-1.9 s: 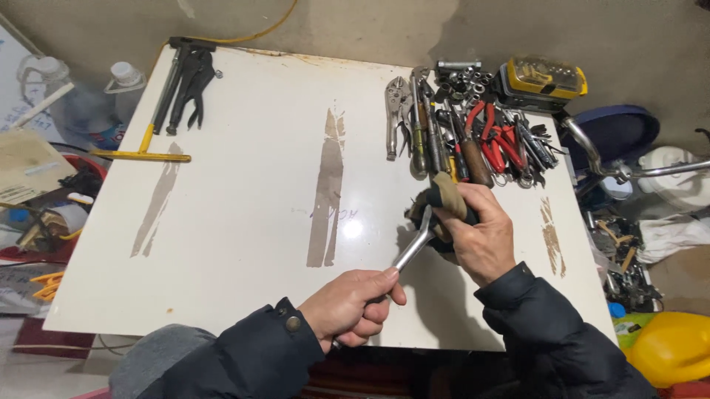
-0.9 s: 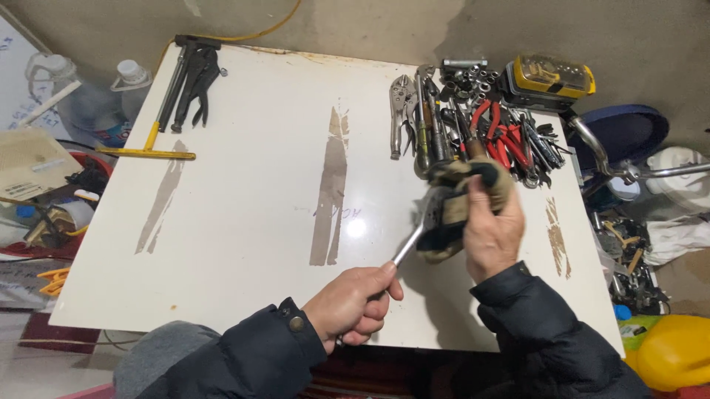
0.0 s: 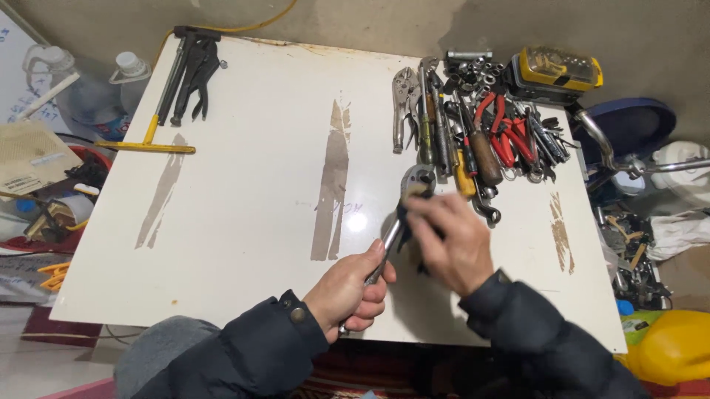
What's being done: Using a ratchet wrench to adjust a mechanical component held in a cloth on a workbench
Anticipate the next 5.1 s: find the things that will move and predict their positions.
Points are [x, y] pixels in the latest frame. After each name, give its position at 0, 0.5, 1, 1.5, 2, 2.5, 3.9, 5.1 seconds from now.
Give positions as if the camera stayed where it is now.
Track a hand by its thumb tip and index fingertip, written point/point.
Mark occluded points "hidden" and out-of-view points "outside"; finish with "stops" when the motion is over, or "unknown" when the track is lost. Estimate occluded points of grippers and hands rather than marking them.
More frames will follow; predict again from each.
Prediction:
chrome ratchet wrench: [389, 244] [392, 242] [400, 218] [405, 217] [408, 215] [384, 214] [368, 213] [406, 241]
camouflage cloth rag: [417, 227] [420, 222] [398, 240] [397, 242] [394, 240] [413, 215] [435, 255] [431, 203]
left hand: [380, 237]/[388, 278] [383, 240]/[389, 282] [380, 241]/[385, 282] [381, 245]/[382, 286] [386, 251]/[372, 287] [388, 247]/[380, 271] [390, 244]/[384, 248] [403, 255]/[408, 293]
right hand: [411, 218]/[408, 202] [416, 218]/[415, 216] [395, 246]/[388, 235] [395, 249]/[384, 237] [393, 245]/[389, 235] [433, 207]/[429, 191] [469, 242]/[454, 216] [433, 194]/[469, 184]

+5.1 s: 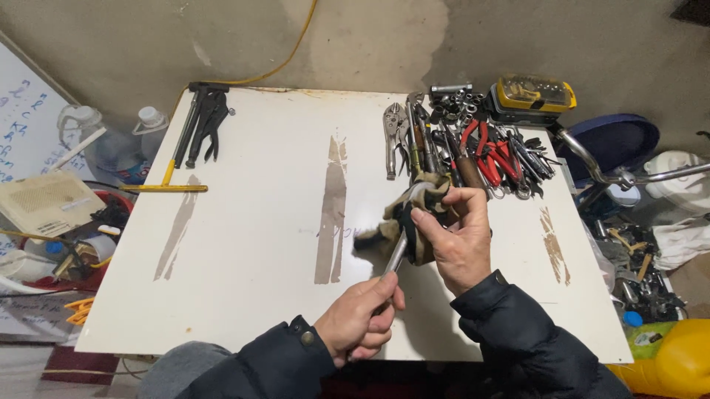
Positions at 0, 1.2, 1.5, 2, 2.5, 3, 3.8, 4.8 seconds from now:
chrome ratchet wrench: [395, 257] [365, 258] [363, 245] [369, 267] [358, 255] [362, 265] [366, 267] [360, 241]
camouflage cloth rag: [415, 222] [440, 273] [431, 252] [433, 289] [427, 270] [427, 243] [427, 282] [444, 269]
left hand: [392, 270]/[400, 306] [373, 263]/[343, 272] [367, 252]/[336, 262] [380, 274]/[347, 280] [364, 258]/[334, 270] [372, 273]/[340, 275] [374, 276]/[342, 277] [362, 247]/[338, 262]
right hand: [416, 213]/[448, 203] [442, 239]/[429, 221] [453, 224]/[440, 204] [434, 233]/[423, 225] [443, 243]/[436, 223] [447, 224]/[446, 203] [443, 229]/[436, 213] [476, 209]/[464, 212]

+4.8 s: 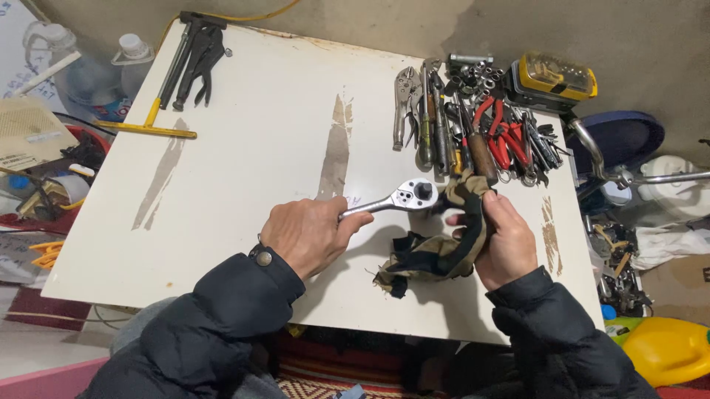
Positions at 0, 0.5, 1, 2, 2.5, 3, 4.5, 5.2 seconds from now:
chrome ratchet wrench: [364, 208] [370, 218] [366, 218] [366, 219] [372, 226] [365, 231] [372, 160] [376, 160]
camouflage cloth rag: [446, 246] [428, 243] [421, 231] [420, 227] [398, 232] [382, 237] [419, 227] [410, 250]
left hand: [366, 214]/[337, 228] [382, 228]/[349, 234] [374, 225]/[347, 238] [375, 223]/[355, 235] [367, 237]/[361, 234] [363, 241]/[355, 230] [360, 205]/[350, 215] [380, 225]/[373, 206]
right hand: [489, 188]/[475, 190] [444, 208]/[455, 180] [417, 216]/[427, 193] [414, 216]/[428, 198] [394, 213]/[396, 199] [380, 231]/[380, 218] [452, 234]/[462, 218] [424, 231]/[418, 221]

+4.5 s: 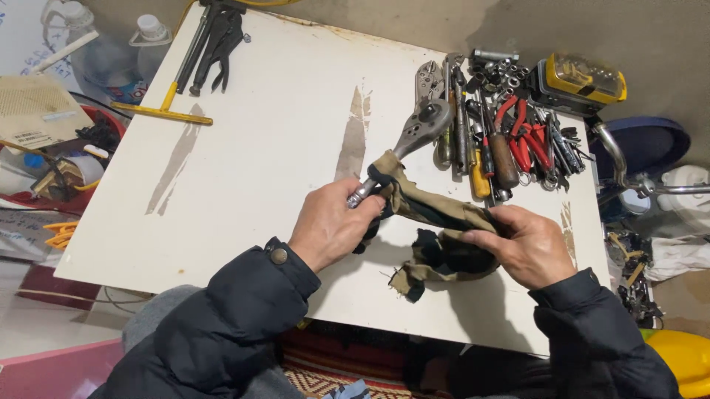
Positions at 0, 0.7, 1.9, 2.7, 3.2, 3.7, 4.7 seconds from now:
chrome ratchet wrench: [394, 156] [398, 157] [407, 170] [413, 180] [412, 177] [412, 175] [411, 220]
camouflage cloth rag: [437, 227] [427, 250] [423, 246] [442, 218] [438, 223] [411, 237] [452, 199]
left hand: [380, 202]/[368, 211] [399, 223]/[392, 203] [391, 221]/[392, 212] [409, 238]/[408, 217] [407, 230]/[400, 221] [408, 228]/[396, 222] [406, 227]/[407, 253]
right hand: [470, 236]/[481, 220] [443, 231]/[437, 221] [446, 249]/[434, 226] [464, 224]/[452, 188] [469, 227]/[463, 186] [421, 252]/[421, 211] [461, 200]/[479, 174]

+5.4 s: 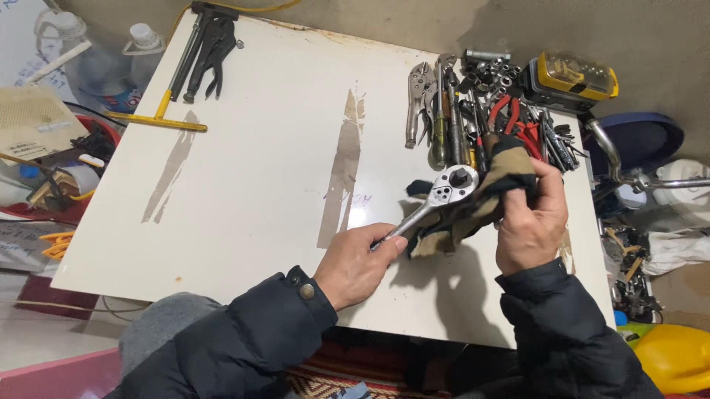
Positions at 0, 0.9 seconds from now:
camouflage cloth rag: [484, 197] [448, 222]
left hand: [398, 237]/[399, 250] [389, 232]/[392, 214]
right hand: [507, 182]/[515, 160] [463, 215]/[478, 197]

